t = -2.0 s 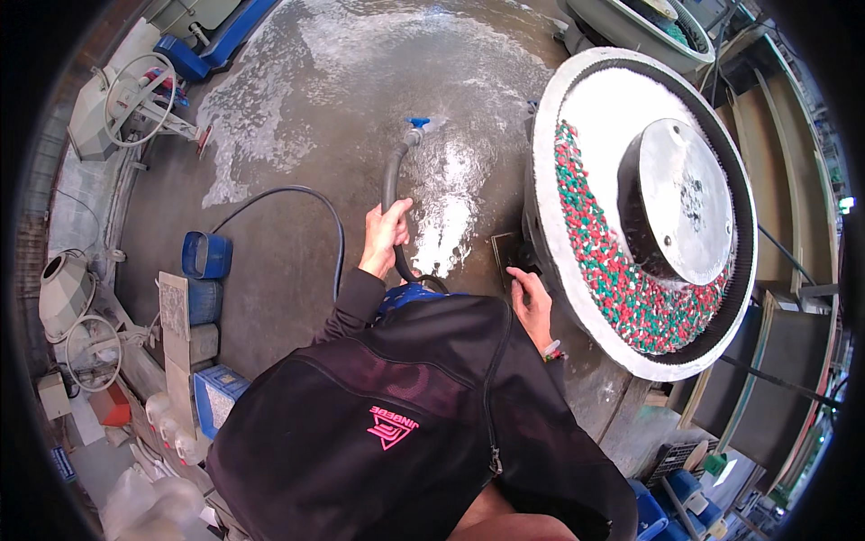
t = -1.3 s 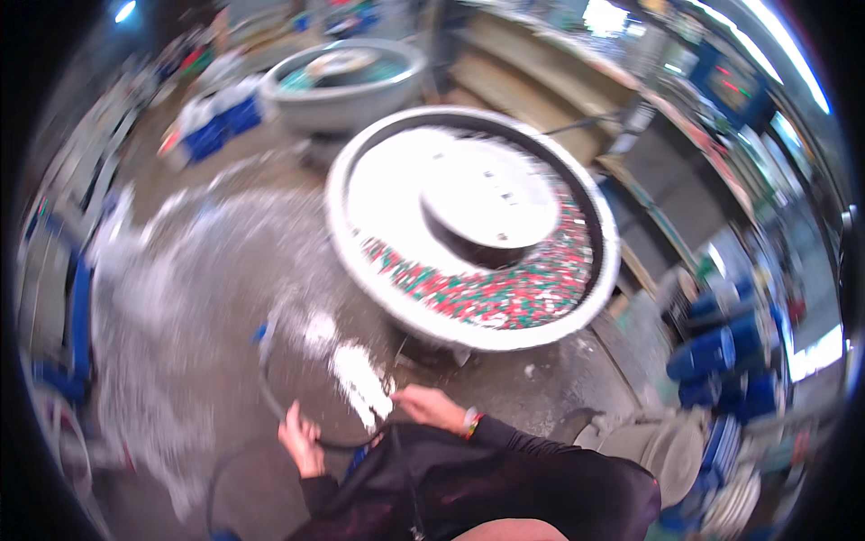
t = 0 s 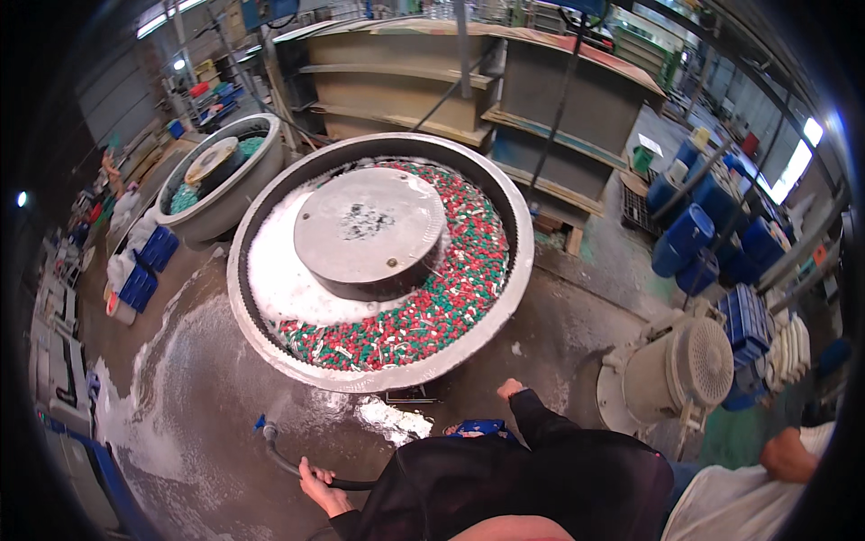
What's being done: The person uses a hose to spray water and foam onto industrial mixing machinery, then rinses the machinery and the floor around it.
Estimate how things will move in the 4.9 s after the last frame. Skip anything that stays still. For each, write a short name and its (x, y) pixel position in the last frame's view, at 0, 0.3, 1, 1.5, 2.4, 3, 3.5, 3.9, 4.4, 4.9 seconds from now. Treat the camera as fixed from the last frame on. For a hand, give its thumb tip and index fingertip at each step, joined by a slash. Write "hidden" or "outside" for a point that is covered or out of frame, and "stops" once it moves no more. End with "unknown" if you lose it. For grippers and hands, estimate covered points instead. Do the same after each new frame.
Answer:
dark rubber hose with blue-valve nozzle: (284, 464) (302, 480) (310, 481) (299, 475) (283, 483) (337, 440) (364, 406) (359, 405) (371, 406) (373, 411)
left hand: (301, 459)/(312, 473) (322, 477)/(333, 490) (328, 475)/(340, 488) (310, 472)/(322, 481) (306, 478)/(320, 492) (388, 464)/(392, 474) (406, 451)/(402, 454) (415, 451)/(412, 459) (418, 446)/(418, 455) (418, 451)/(420, 464)
right hand: (500, 388)/(504, 388) (504, 402)/(510, 401) (494, 382)/(500, 385) (482, 386)/(485, 388) (526, 342)/(532, 327) (279, 353)/(276, 345) (322, 329)/(318, 326) (301, 327)/(295, 314) (323, 341)/(317, 332) (324, 345)/(322, 347)

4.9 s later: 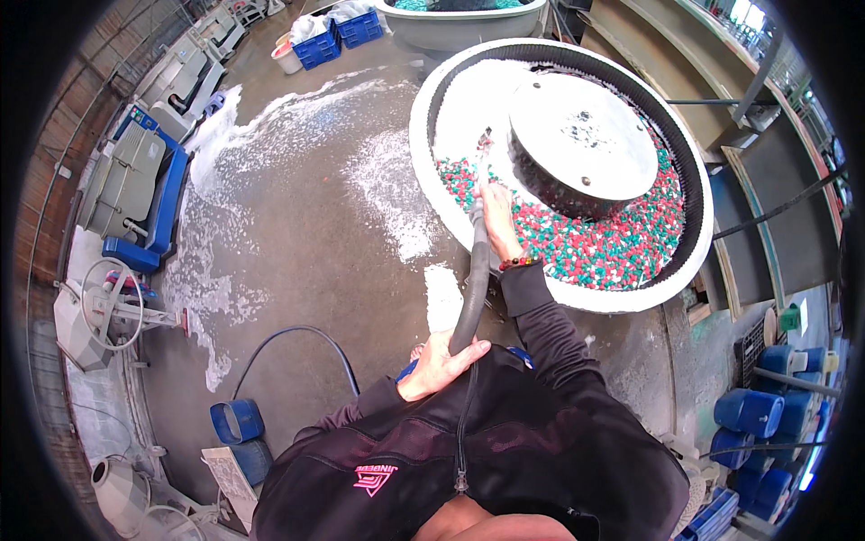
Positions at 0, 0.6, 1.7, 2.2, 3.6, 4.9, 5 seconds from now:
dark rubber hose with blue-valve nozzle: (477, 277) (485, 293) (469, 278) (482, 281) (438, 297) (367, 316) (363, 317)
left hand: (485, 343)/(473, 354) (485, 352)/(474, 351) (477, 349)/(465, 357) (485, 354)/(471, 359) (435, 363)/(423, 369) (368, 415)/(361, 415) (367, 414)/(360, 414)
right hand: (482, 191)/(478, 191) (504, 199)/(500, 202) (470, 174)/(464, 174) (483, 173)/(499, 163) (460, 202)/(459, 202) (374, 193)/(377, 194) (367, 191)/(371, 192)

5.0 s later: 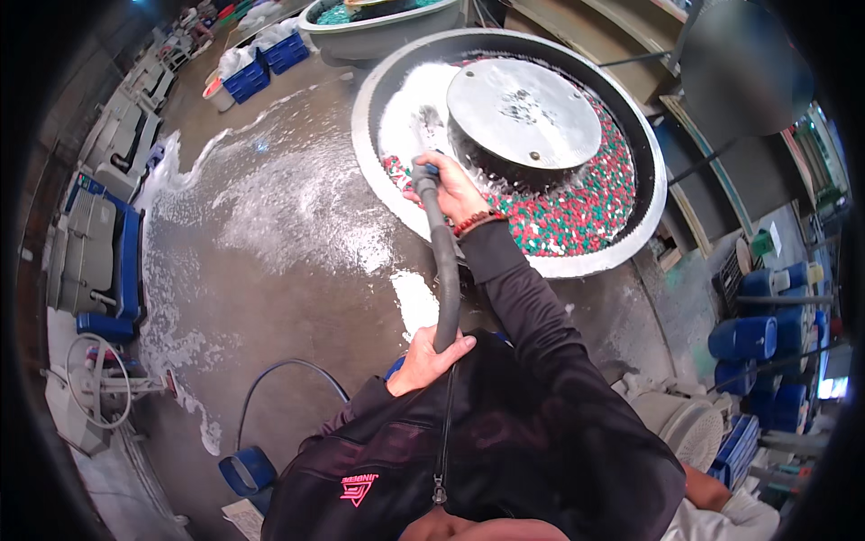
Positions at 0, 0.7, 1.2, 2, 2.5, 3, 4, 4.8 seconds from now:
dark rubber hose with blue-valve nozzle: (445, 257) (485, 271) (479, 253) (494, 233) (511, 242) (517, 229) (507, 196) (520, 235)
left hand: (472, 339)/(459, 350) (495, 322)/(484, 328) (494, 320)/(481, 326) (509, 297)/(499, 306) (512, 291)/(501, 294) (524, 278)/(515, 278) (524, 246)/(517, 253) (526, 261)/(516, 260)
right hand: (423, 159)/(422, 162) (484, 185)/(481, 188) (463, 173)/(462, 171) (477, 156)/(472, 158) (508, 178)/(503, 179) (503, 161)/(498, 164) (486, 132)/(484, 132) (526, 178)/(520, 182)

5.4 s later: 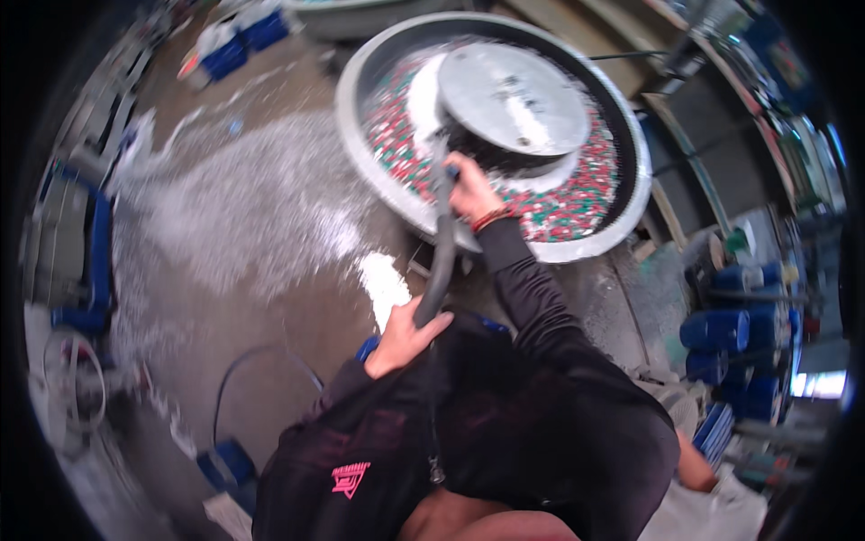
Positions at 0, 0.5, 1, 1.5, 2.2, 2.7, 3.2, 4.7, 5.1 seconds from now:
dark rubber hose with blue-valve nozzle: (443, 253) (440, 260) (499, 282) (462, 220) (420, 176) (367, 168) (361, 161) (356, 59) (347, 69)
left hand: (449, 317)/(437, 316) (442, 328)/(434, 323) (475, 327)/(470, 315) (476, 279)/(465, 283) (424, 215)/(415, 229) (345, 189)/(334, 206) (357, 180)/(353, 188) (313, 142)/(328, 133) (280, 171)/(279, 175)
right hand: (448, 159)/(445, 163) (439, 165)/(437, 165) (531, 212)/(523, 212) (459, 130)/(454, 138) (427, 108)/(428, 111) (415, 110)/(416, 116) (419, 103)/(426, 109) (355, 63)/(343, 73) (347, 74)/(336, 83)

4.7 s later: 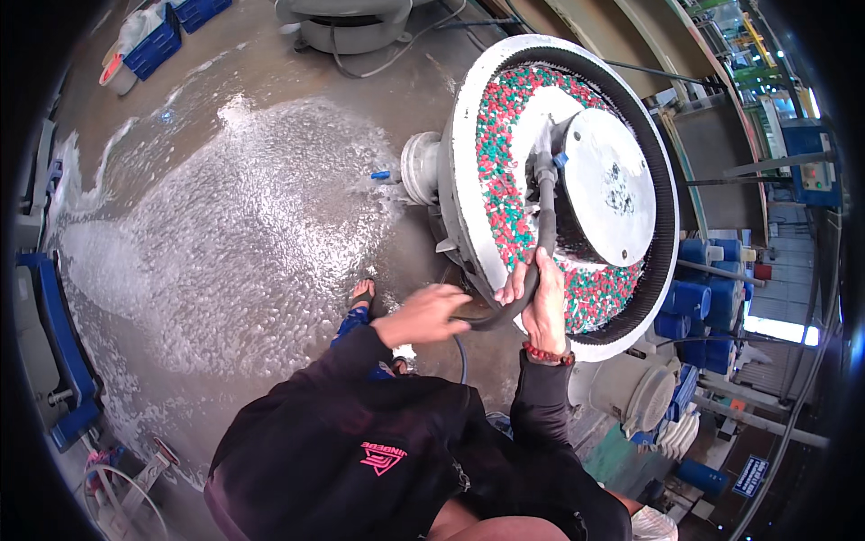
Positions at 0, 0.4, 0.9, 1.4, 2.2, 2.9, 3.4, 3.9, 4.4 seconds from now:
dark rubber hose with blue-valve nozzle: (546, 237) (526, 243) (535, 226) (568, 266) (568, 260) (582, 388) (581, 413) (568, 414) (510, 420)
blue drain valve handle: (381, 174) (381, 174) (381, 174) (379, 173) (374, 171) (398, 206) stops
left hand: (465, 326)/(468, 297) (343, 289)/(337, 289) (368, 217)/(371, 233) (400, 175)/(392, 185) (384, 196)/(369, 182) (334, 395)/(330, 397) (347, 408)/(344, 409) (373, 406)/(368, 400) (346, 438)/(353, 441)
right hand: (547, 248)/(527, 259) (532, 258)/(515, 271) (547, 247)/(531, 258) (578, 312)/(560, 325) (589, 298)/(571, 313) (572, 416)/(571, 422) (566, 431)/(566, 430) (556, 420)/(557, 425) (546, 379)/(548, 390)

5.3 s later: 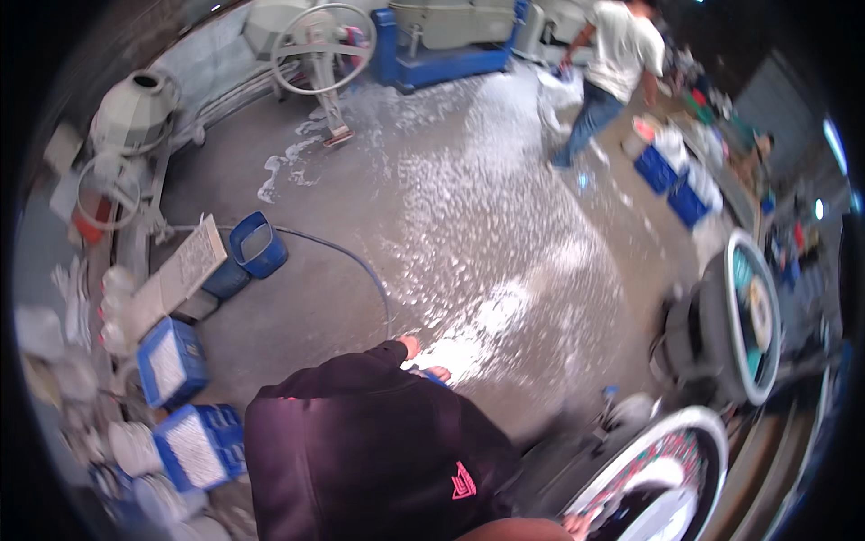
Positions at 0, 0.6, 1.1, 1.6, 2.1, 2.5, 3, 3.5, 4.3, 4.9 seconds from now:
dark rubber hose with blue-valve nozzle: (351, 257) (512, 519) (594, 515) (596, 518) (591, 518) (595, 515) (593, 514) (591, 487) (573, 487) (561, 488)
left hand: (414, 351)/(411, 354) (357, 372)/(362, 377) (404, 360)/(412, 359) (380, 353)/(382, 349) (400, 361)/(399, 361) (383, 366)/(383, 365) (437, 368)/(442, 366) (530, 495)/(518, 490) (526, 503)/(513, 496) (511, 502)/(499, 497)
right hand: (597, 510)/(592, 508) (573, 514)/(574, 519) (579, 510)/(581, 513) (579, 513)/(580, 518) (576, 509)/(576, 514) (577, 508)/(577, 516) (576, 506)/(576, 510) (587, 487)/(573, 481) (569, 499)/(584, 494) (590, 499)/(607, 494)

